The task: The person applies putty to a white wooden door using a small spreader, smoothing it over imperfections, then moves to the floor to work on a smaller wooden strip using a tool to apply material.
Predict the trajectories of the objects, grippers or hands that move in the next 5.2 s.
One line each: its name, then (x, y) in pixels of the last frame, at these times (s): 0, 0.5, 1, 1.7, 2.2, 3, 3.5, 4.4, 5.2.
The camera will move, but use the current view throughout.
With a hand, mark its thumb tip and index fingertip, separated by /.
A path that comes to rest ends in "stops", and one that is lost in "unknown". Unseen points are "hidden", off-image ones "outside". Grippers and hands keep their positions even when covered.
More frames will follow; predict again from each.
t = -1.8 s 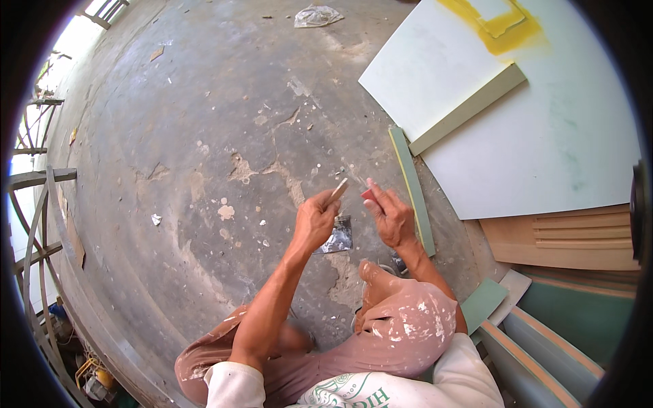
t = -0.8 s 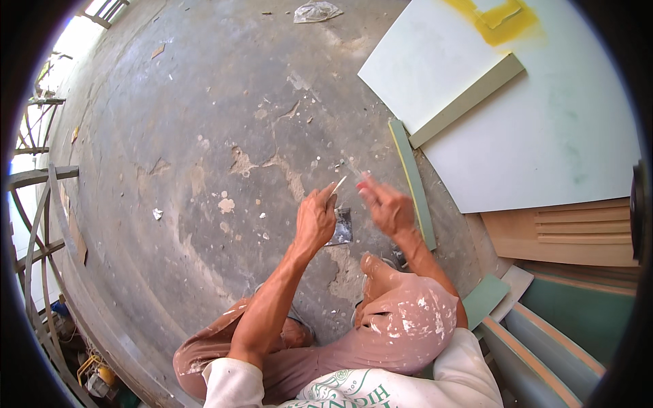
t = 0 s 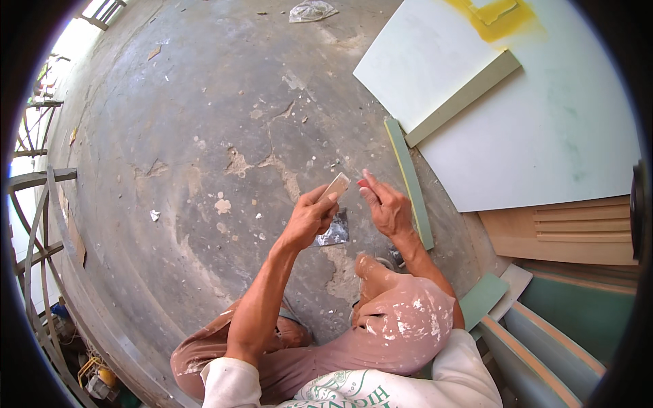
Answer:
small flat wooden strip: (334, 190) (335, 190) (334, 187) (310, 192) (313, 183) (318, 181) stops
red utility knife: (363, 185) (358, 197) (408, 186) (403, 182) (341, 191) (334, 190) stops
left hand: (334, 194)/(341, 194) (336, 194)/(343, 192) (334, 193)/(341, 193) (319, 195)/(310, 185) (313, 188)/(308, 176) (317, 191)/(317, 179) stops
right hand: (361, 194)/(364, 172) (361, 199)/(364, 177) (396, 186)/(410, 174) (394, 190)/(407, 172) (346, 207)/(343, 182) (341, 208)/(331, 183) stops

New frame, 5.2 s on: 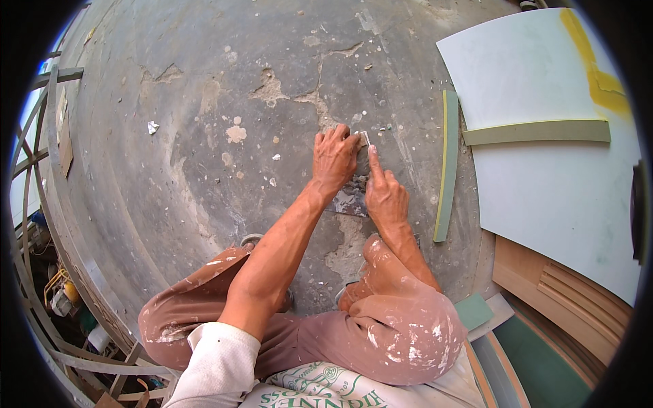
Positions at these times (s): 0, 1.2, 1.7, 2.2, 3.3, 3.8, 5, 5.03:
red utility knife: (372, 156) (379, 173) (377, 155) (373, 156) (378, 161) (371, 155) stops
left hand: (356, 146)/(357, 140) (356, 146)/(360, 140) (355, 146)/(358, 141) (355, 145)/(358, 140) (350, 140)/(350, 134) (348, 144)/(348, 130) (352, 145)/(349, 139) (352, 145)/(349, 139)
right hand: (374, 180)/(375, 147) (379, 196)/(380, 165) (376, 175)/(378, 144) (375, 177)/(374, 146) (377, 179)/(382, 150) (370, 173)/(373, 144) stops

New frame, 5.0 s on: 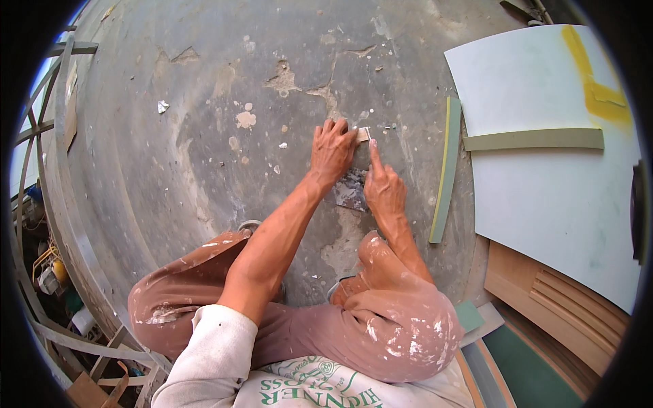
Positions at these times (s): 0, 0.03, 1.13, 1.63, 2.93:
small flat wooden strip: (360, 135) (360, 135) (346, 138) (374, 148) (329, 147)
red utility knife: (372, 150) (373, 150) (402, 172) (418, 168) (453, 205)
left hand: (356, 142)/(354, 136) (356, 142)/(354, 136) (363, 135)/(357, 142) (385, 155)/(390, 144) (330, 122)/(350, 129)
right hand: (372, 173)/(374, 142) (372, 174)/(374, 142) (393, 171)/(392, 179) (413, 171)/(412, 158) (401, 241)/(421, 229)

